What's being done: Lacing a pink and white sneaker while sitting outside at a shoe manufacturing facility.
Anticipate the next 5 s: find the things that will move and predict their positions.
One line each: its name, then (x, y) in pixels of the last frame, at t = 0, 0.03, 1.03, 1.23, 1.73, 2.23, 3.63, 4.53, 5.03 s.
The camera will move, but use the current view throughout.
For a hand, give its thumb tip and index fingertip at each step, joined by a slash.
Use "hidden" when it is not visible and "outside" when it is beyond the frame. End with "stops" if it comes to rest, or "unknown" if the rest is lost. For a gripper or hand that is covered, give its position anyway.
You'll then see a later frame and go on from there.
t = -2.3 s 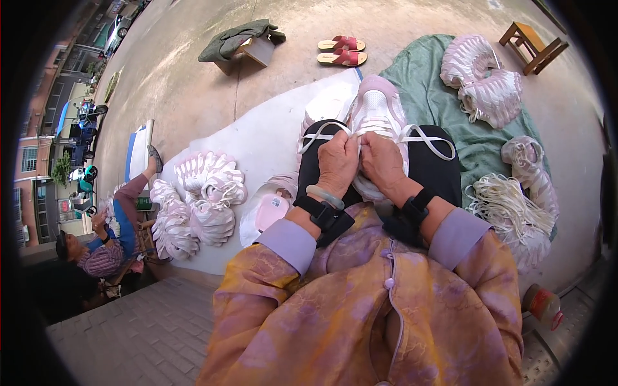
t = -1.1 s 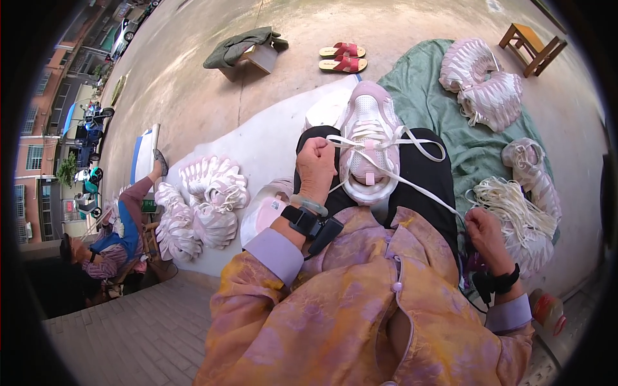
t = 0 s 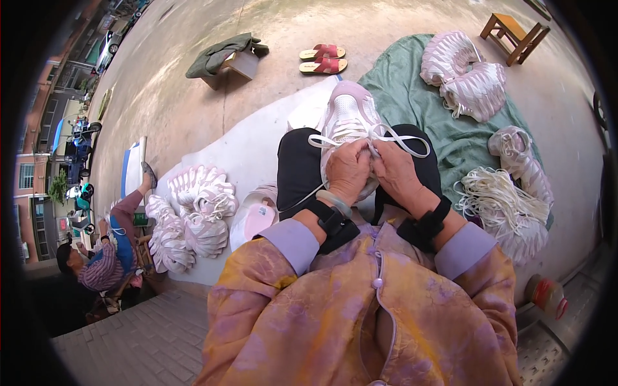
pink and white laced sneaker upper: (350, 127) (350, 127) (357, 127) (359, 142) (357, 141) (353, 142) (360, 132) (363, 139) (359, 139)
white shoelace: (365, 138) (365, 138) (367, 137) (361, 144) (351, 146) (344, 144) (357, 144) stops
left hand: (368, 152)/(367, 143) (367, 152)/(366, 143) (364, 149)/(361, 149) (315, 163)/(315, 162) (231, 190)/(230, 193) (188, 154)/(199, 160) (370, 172)/(367, 152) (313, 145)/(317, 153) (321, 156)/(322, 157)
right hand: (376, 157)/(373, 143) (377, 157)/(373, 143) (379, 160)/(376, 157) (383, 161)/(379, 157) (382, 163)/(379, 156) (415, 186)/(418, 178) (388, 149)/(384, 154) (386, 156)/(389, 158) (386, 159)/(394, 163)

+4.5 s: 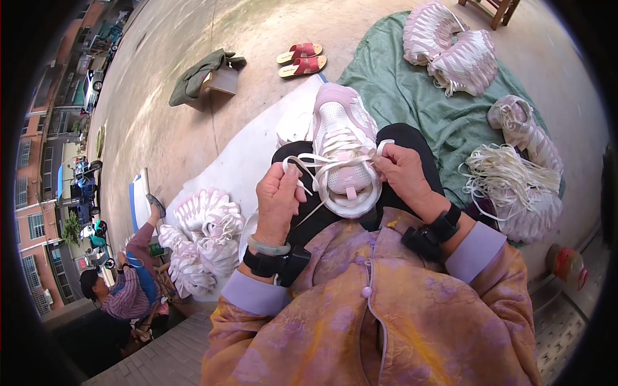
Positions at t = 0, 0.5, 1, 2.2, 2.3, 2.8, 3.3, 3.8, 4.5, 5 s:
pink and white laced sneaker upper: (346, 148) (342, 149) (338, 143) (342, 152) (342, 152) (335, 144) (341, 139) (336, 144) (375, 147) (381, 153)
white shoelace: (343, 156) (340, 157) (339, 155) (346, 158) (346, 158) (345, 154) (353, 144) (353, 153) (395, 152) (400, 156)
pink and white unlaced sneaker upper: (253, 244) (253, 244) (253, 244) (253, 244) (253, 244) (253, 244) (253, 244) (253, 244) (286, 242) (237, 223)
left hand: (292, 170)/(299, 176) (305, 177)/(306, 177) (314, 168)/(310, 164) (284, 173)/(286, 171) (273, 175)/(275, 174) (353, 179)/(353, 174) (372, 167)/(373, 167) (349, 196)/(347, 194) (258, 266)/(263, 266) (199, 238)/(204, 229)
right hand: (374, 161)/(377, 162) (374, 165)/(383, 168) (338, 184)/(334, 193) (400, 166)/(402, 172) (396, 162)/(398, 170) (377, 155)/(382, 161) (383, 172)/(381, 160) (389, 171)/(384, 163) (412, 165)/(407, 157) (415, 167)/(413, 156)

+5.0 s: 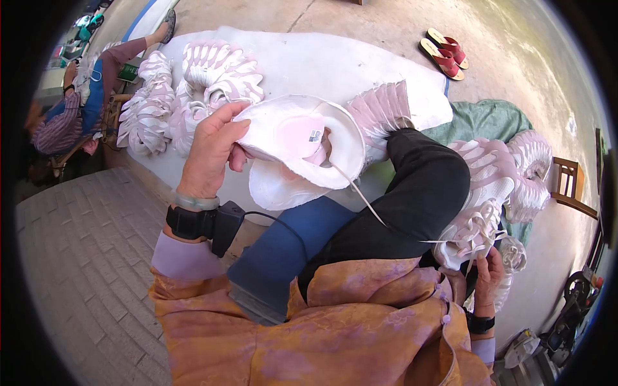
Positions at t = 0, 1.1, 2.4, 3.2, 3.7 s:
pink and white laced sneaker upper: (473, 222) (496, 230) hidden hidden hidden
white shoelace: (476, 234) (484, 218) (484, 218) (484, 218) hidden
pink and white unlaced sneaker upper: (301, 141) (460, 152) (485, 257) (474, 232) (477, 235)
pink and white unlaced sneaker upper: (287, 185) (314, 182) (327, 156) (353, 151) (353, 151)
left hand: (245, 123)/(254, 111) (285, 198)/(277, 177) (289, 99)/(292, 108) (429, 217)/(423, 206) (440, 249)/(425, 244)
right hand: (481, 256)/(484, 246) (430, 218)/(426, 209) (498, 281)/(492, 256) (493, 262)/(483, 240) (491, 254)/(485, 241)

